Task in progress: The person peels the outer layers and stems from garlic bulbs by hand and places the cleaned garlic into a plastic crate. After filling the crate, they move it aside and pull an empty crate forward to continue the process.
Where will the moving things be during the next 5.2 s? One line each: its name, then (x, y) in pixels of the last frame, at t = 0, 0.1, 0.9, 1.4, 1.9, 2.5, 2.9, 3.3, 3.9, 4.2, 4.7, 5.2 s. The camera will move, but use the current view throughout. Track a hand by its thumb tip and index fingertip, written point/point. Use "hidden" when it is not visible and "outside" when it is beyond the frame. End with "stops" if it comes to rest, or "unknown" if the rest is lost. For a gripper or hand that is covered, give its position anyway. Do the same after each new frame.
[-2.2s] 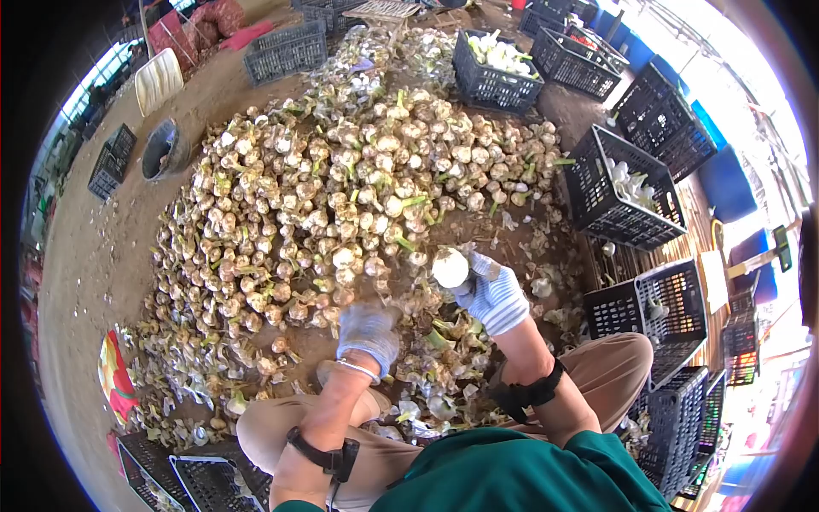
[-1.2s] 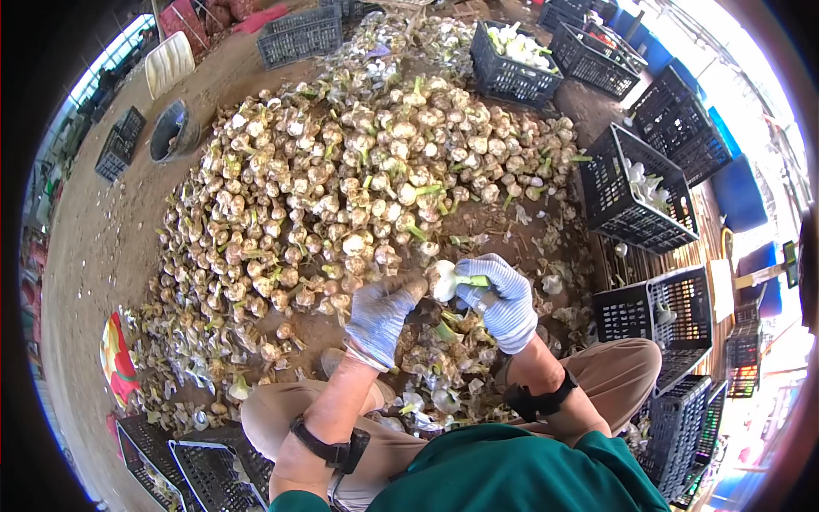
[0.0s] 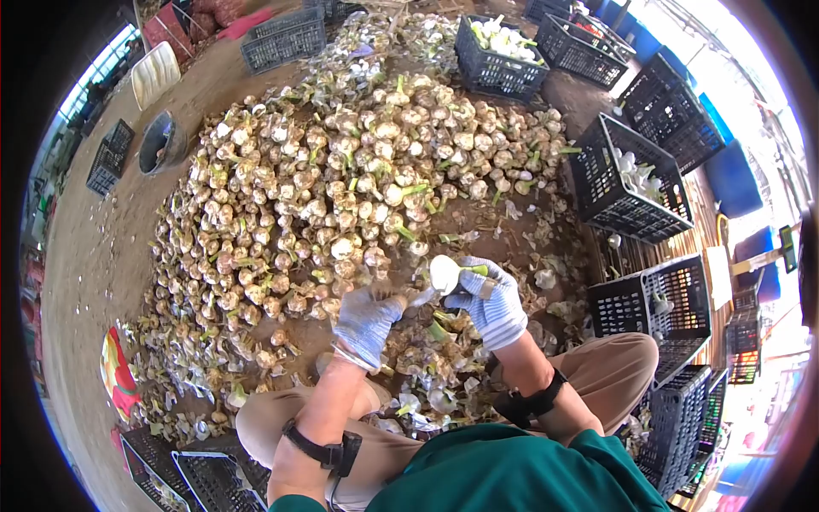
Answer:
garlic bulb with green stem: (444, 273) (451, 269) (377, 306) (397, 321) (402, 330) (409, 345) (394, 349) (405, 343) (419, 339) (420, 323) (421, 300) (544, 214)
garlic bulb with green stem: hidden hidden (421, 274) (410, 284) (409, 301) (413, 299) (413, 314) (418, 296) (456, 307) (469, 264) (466, 286) (550, 246)
left hand: (402, 299)/(405, 299) (402, 303)/(407, 302) (386, 279)/(387, 271) (421, 301)/(407, 267) (412, 323)/(403, 277) (429, 326)/(411, 285) (404, 320)/(410, 304) (422, 308)/(414, 280) (434, 316)/(436, 307) (442, 392)/(434, 380) (427, 253)/(430, 262) (439, 249)/(444, 265)
right hand: (467, 273)/(461, 263) (473, 268)/(466, 259) (424, 283)/(423, 267) (437, 261)/(432, 239) (425, 286)/(429, 252) (438, 299)/(432, 261) (428, 305)/(419, 293) (448, 285)/(440, 282) (458, 280)/(453, 281) (487, 250)/(485, 261) (488, 276)/(483, 275) (570, 236)/(572, 226)

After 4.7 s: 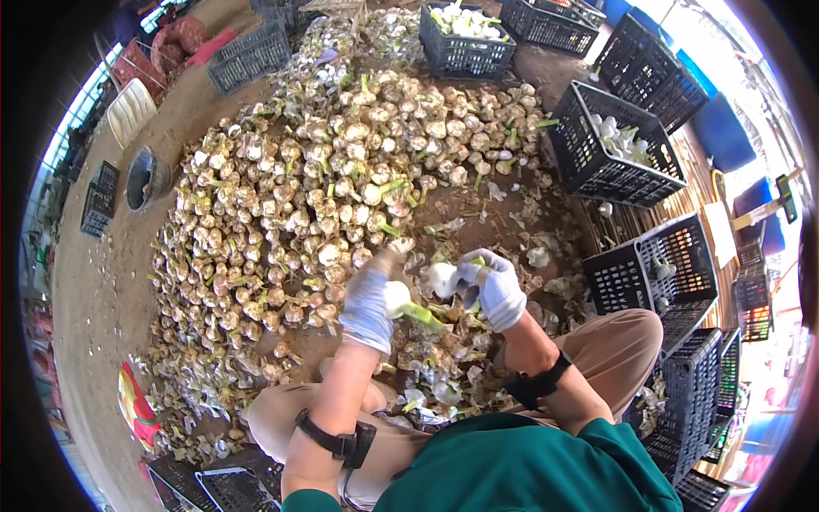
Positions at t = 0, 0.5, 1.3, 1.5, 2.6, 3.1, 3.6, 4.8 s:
garlic bulb with green stem: (395, 298) (508, 194) hidden hidden hidden hidden hidden hidden
garlic bulb with green stem: (443, 278) (519, 226) hidden hidden hidden hidden hidden hidden
garlic bulb with green stem: hidden hidden hidden hidden (424, 314) (408, 318) (402, 312) (406, 311)
left hand: (393, 252)/(400, 259) (408, 245)/(416, 260) (385, 273)/(391, 267) (389, 278)/(394, 274) (423, 330)/(418, 285) (424, 339)/(408, 287) (420, 331)/(397, 281) (424, 327)/(398, 282)
right hand: (464, 265)/(459, 265) (540, 214)/(540, 202) (462, 288)/(455, 278) (453, 305)/(446, 289) (439, 292)/(431, 283) (428, 309)/(428, 301) (408, 322)/(411, 304) (413, 286)/(418, 251)

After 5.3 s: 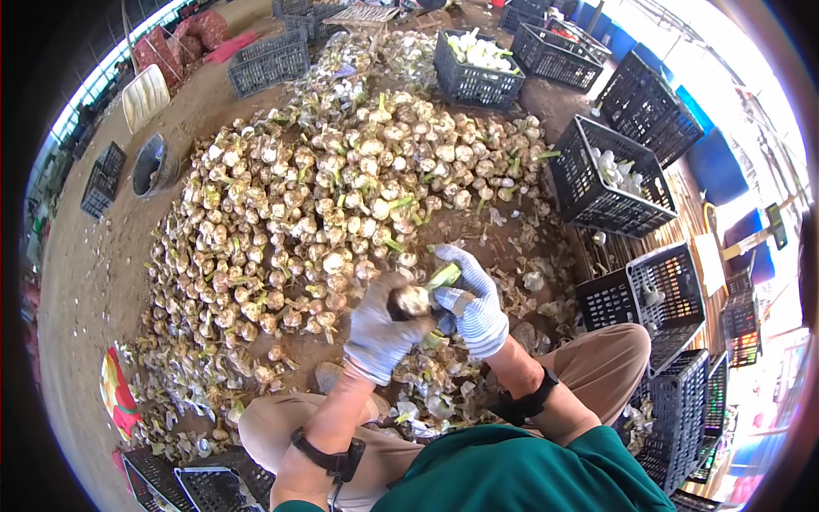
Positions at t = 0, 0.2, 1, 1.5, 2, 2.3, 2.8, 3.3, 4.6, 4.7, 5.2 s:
garlic bulb with green stem: (412, 301) (410, 300) (403, 308) (423, 306) (440, 279) (425, 283) (425, 296) (447, 270) (674, 161) (644, 152) hidden
left hand: (432, 316)/(413, 283) (402, 307)/(409, 281) (382, 286)/(414, 307) (383, 292)/(376, 278) (430, 336)/(429, 326) (421, 294)/(414, 291) (418, 299)/(410, 301) (418, 279)/(427, 279) (418, 331)/(402, 325) (394, 299)/(382, 288) (355, 291)/(357, 278)
right hand: (441, 293)/(442, 254) (445, 304)/(437, 262) (414, 310)/(405, 264) (439, 280)/(432, 284) (461, 273)/(457, 270) (438, 302)/(437, 289) (443, 313)/(434, 300) (475, 271)/(470, 264) (679, 185)/(668, 174) (620, 170)/(614, 164) (403, 306)/(395, 294)

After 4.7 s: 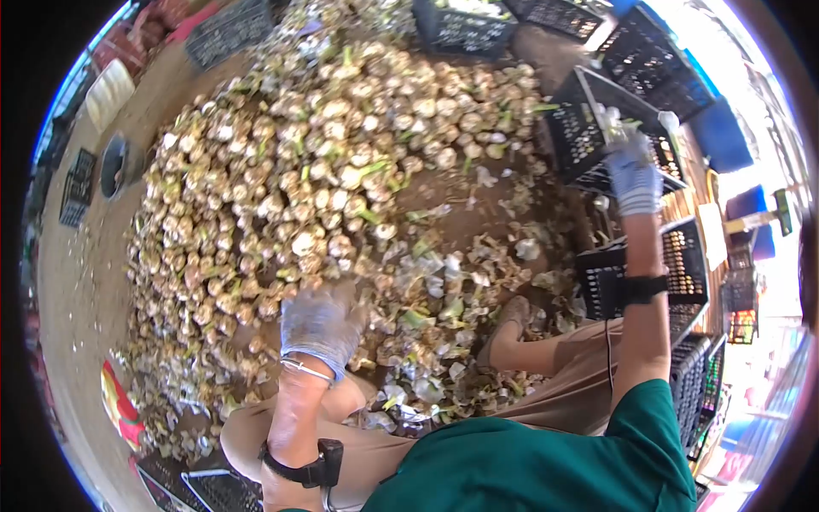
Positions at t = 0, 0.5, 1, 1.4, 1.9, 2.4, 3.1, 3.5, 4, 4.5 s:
garlic bulb with green stem: hidden (376, 280) (334, 297) (348, 317) (324, 335) (322, 331) (336, 339) (376, 267) (300, 345) (326, 349)
left hand: (359, 305)/(344, 292) (312, 302)/(311, 287) (352, 312)/(335, 279) (367, 336)/(341, 299) (333, 348)/(324, 311) (316, 344)/(318, 316) (303, 327)/(292, 312) (376, 382)/(385, 357) (302, 326)/(303, 308) (334, 317)/(341, 309)
right hand: (638, 139)/(630, 130) (382, 286)/(373, 272) (354, 289)/(355, 288) (355, 294)/(357, 259) (356, 332)/(337, 285) (352, 335)/(339, 305) (362, 298)/(358, 298) (404, 242)/(399, 251) (398, 255)/(395, 255) (390, 238)/(388, 225)

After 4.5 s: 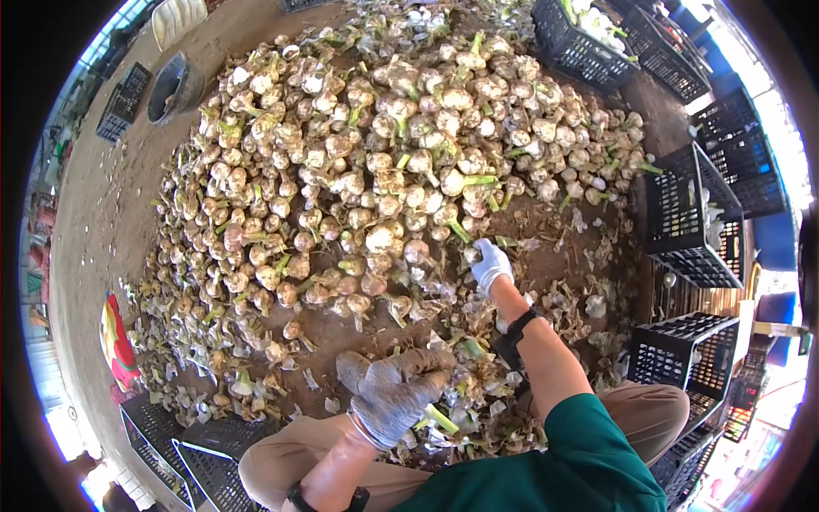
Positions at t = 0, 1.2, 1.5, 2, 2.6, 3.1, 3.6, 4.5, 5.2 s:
garlic bulb with green stem: (424, 408) (436, 455) (446, 460) (424, 464) hidden hidden (433, 461) (433, 441) (434, 438)
garlic bulb with green stem: (472, 253) (460, 414) (467, 415) (451, 431) (461, 413) (463, 411) (451, 417) (447, 398) (492, 415)
left hand: (443, 377)/(449, 365) (475, 443)/(459, 391) (493, 451)/(471, 398) (449, 450)/(452, 402) (495, 444)/(461, 388) (481, 434)/(458, 387) (437, 443)/(453, 399) (442, 417)/(452, 377) (460, 410)/(461, 398)
right hand: (475, 261)/(477, 245) (499, 401)/(508, 347) (502, 409)/(507, 347) (491, 437)/(501, 384) (488, 412)/(486, 354) (492, 409)/(489, 365) (486, 429)/(503, 380) (502, 409)/(540, 360) (530, 384)/(521, 379)

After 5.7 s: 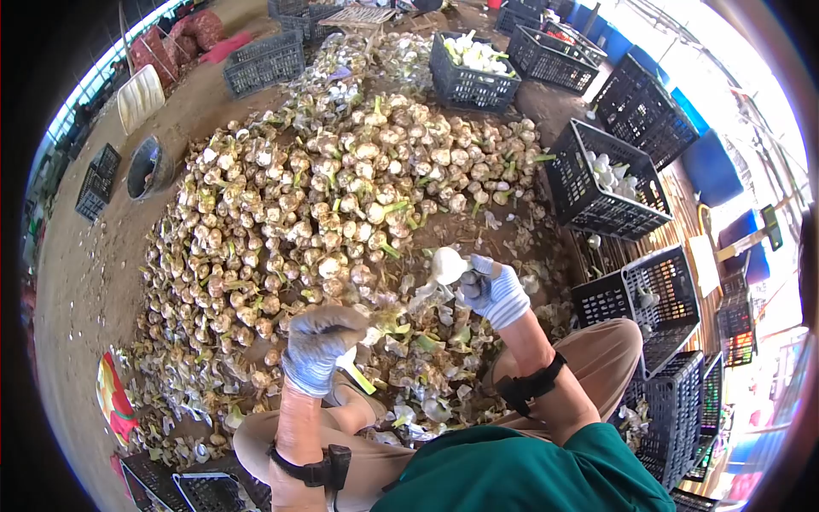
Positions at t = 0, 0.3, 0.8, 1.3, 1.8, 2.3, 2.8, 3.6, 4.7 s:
garlic bulb with green stem: (346, 357) (356, 349) (416, 304) (611, 168) hidden hidden hidden hidden hidden
garlic bulb with green stem: (448, 265) (469, 273) (420, 338) (632, 156) hidden hidden hidden hidden hidden
garlic bulb with thin stem: hidden hidden hidden hidden (376, 283) (362, 273) (370, 266) (366, 275) (375, 274)
left hand: (343, 331)/(347, 319) (380, 315)/(381, 299) (403, 264)/(418, 270) (166, 327)/(180, 308) (318, 336)/(318, 329) (352, 276)/(360, 259) (383, 277)/(370, 251) (380, 281)/(367, 256) (366, 266)/(375, 264)
right hand: (475, 258)/(471, 264) (493, 258)/(479, 265) (441, 317)/(430, 303) (623, 164)/(618, 159) (369, 285)/(378, 273) (384, 258)/(371, 259) (377, 247)/(380, 242) (381, 269)/(377, 256) (393, 267)/(386, 262)

